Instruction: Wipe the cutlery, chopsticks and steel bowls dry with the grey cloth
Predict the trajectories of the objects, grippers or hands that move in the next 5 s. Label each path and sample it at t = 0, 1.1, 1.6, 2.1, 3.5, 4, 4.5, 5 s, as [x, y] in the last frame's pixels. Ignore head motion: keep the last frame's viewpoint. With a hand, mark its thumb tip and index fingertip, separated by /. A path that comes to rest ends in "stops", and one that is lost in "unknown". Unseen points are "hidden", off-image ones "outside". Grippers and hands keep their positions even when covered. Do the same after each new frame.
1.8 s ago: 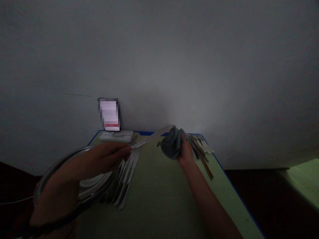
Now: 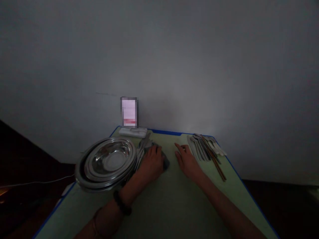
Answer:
grey cloth: [160, 157] [171, 147] [170, 147] [170, 145] [168, 146] [170, 144] [192, 126] [182, 124]
steel table knife: hidden [147, 146] [151, 149] [155, 151] [157, 128] [155, 133] [159, 128] [174, 124]
right hand: [178, 152]/[177, 144] [172, 158]/[172, 149] [172, 158]/[173, 149] [171, 152]/[172, 145] [172, 145]/[173, 141] [171, 144]/[176, 135] [195, 124]/[194, 122] [187, 123]/[182, 121]

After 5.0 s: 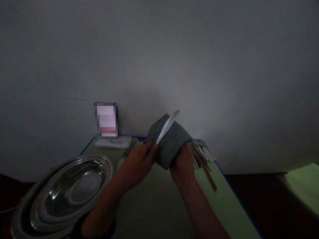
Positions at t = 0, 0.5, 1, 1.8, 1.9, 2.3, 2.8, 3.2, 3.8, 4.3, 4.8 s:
grey cloth: [169, 141] [182, 144] [177, 142] [204, 141] [198, 143] [172, 151] [209, 143] [195, 149] [205, 147] [206, 146] [174, 147]
steel table knife: [159, 139] [170, 155] [179, 140] [182, 160] [183, 160] [178, 145] [183, 158] [180, 156] [185, 156] [184, 156] [177, 144]
left hand: [159, 146]/[157, 159] [173, 162]/[173, 172] [169, 158]/[170, 164] [165, 186]/[169, 189] [171, 180]/[171, 184] [170, 162]/[162, 174] [163, 177]/[156, 187] [175, 162]/[172, 174] [174, 166]/[168, 177] [170, 166]/[164, 179] [171, 155]/[170, 169]
right hand: [175, 138]/[169, 135] [192, 130]/[174, 134] [188, 133]/[171, 133] [216, 132]/[206, 129] [211, 133]/[201, 131] [182, 137]/[167, 138] [216, 131]/[210, 136] [207, 133]/[197, 139] [219, 134]/[210, 139] [213, 134]/[211, 139] [186, 139]/[172, 141]

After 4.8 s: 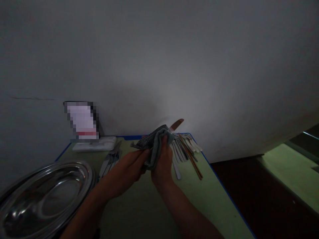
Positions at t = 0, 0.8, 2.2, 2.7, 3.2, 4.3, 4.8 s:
grey cloth: [155, 144] [168, 141] [176, 137] [150, 153] [126, 159] [126, 159] [136, 159]
steel table knife: [158, 141] [163, 146] [162, 153] [131, 140] [153, 145] [171, 151] [172, 163]
left hand: [151, 153]/[151, 168] [148, 164]/[141, 178] [150, 167]/[142, 182] [126, 151]/[124, 164] [158, 164]/[155, 165] [151, 171]/[148, 171] [136, 173]/[143, 165]
right hand: [166, 135]/[153, 138] [181, 129]/[166, 128] [186, 128]/[178, 125] [155, 137]/[153, 138] [152, 147]/[151, 142] [176, 157]/[174, 153] [159, 160]/[155, 149]

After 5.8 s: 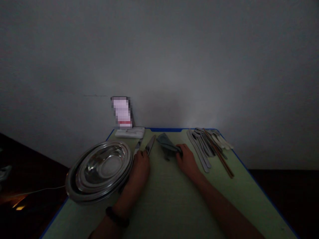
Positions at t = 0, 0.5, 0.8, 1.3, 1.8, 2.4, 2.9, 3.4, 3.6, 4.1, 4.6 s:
grey cloth: [168, 145] [178, 145] [177, 147] [182, 144] [172, 143] [175, 149] [173, 149] [172, 148] [172, 148] [177, 148] [169, 148]
steel table knife: [147, 154] [151, 156] [149, 153] [158, 155] [162, 150] [168, 149] [175, 153] [166, 157] [168, 159] [174, 163] [170, 149]
left hand: [143, 160]/[146, 155] [149, 158]/[150, 157] [148, 152]/[149, 152] [160, 155]/[160, 155] [163, 154]/[160, 148] [165, 156]/[168, 166] [170, 161]/[172, 167] [167, 159]/[170, 163] [169, 162]/[170, 165] [176, 183]/[175, 172] [170, 160]/[167, 169]
right hand: [178, 152]/[175, 147] [185, 148]/[184, 146] [182, 148]/[183, 145] [187, 149]/[185, 147] [176, 153]/[174, 146] [180, 147]/[173, 147] unknown

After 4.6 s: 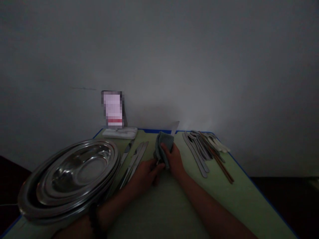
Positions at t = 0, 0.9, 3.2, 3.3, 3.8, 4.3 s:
grey cloth: [163, 149] hidden [197, 134] [194, 136] [163, 145] [165, 152]
steel table knife: [164, 150] [172, 160] [181, 149] [178, 149] [172, 133] [182, 141]
left hand: [164, 163]/[160, 174] [170, 176]/[165, 188] [165, 162]/[163, 175] [162, 159]/[162, 172] [158, 155]/[160, 164] [168, 168]/[167, 177]

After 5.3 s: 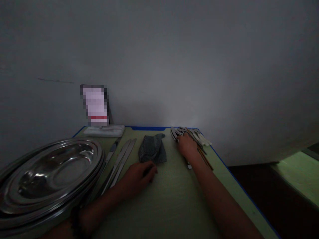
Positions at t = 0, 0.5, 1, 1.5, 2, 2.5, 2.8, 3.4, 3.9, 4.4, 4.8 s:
grey cloth: [153, 149] [150, 149] [150, 151] [158, 147] [155, 148] [154, 140] [156, 141] [157, 146] [157, 155] [152, 154] [150, 154]
steel table knife: [122, 165] [122, 165] [128, 168] [135, 165] [147, 146] [140, 133] [145, 141] [148, 144] [154, 142] [151, 143] [157, 147]
left hand: [156, 169]/[154, 177] [144, 173]/[146, 166] [128, 178]/[135, 173] [129, 178]/[131, 176] [142, 152]/[146, 157] [138, 145]/[140, 143] [146, 148]/[147, 149] [149, 150]/[149, 149] [151, 152]/[153, 150] [148, 151]/[149, 147] [151, 162]/[154, 153]
right hand: [180, 141]/[177, 139] [154, 142]/[159, 130] [155, 145]/[161, 142] [163, 142]/[167, 133] [161, 145]/[162, 140] [159, 145]/[158, 136] [166, 134]/[158, 137] [164, 135]/[153, 141] [163, 146]/[163, 141] [155, 141]/[153, 140] [158, 139]/[155, 143]

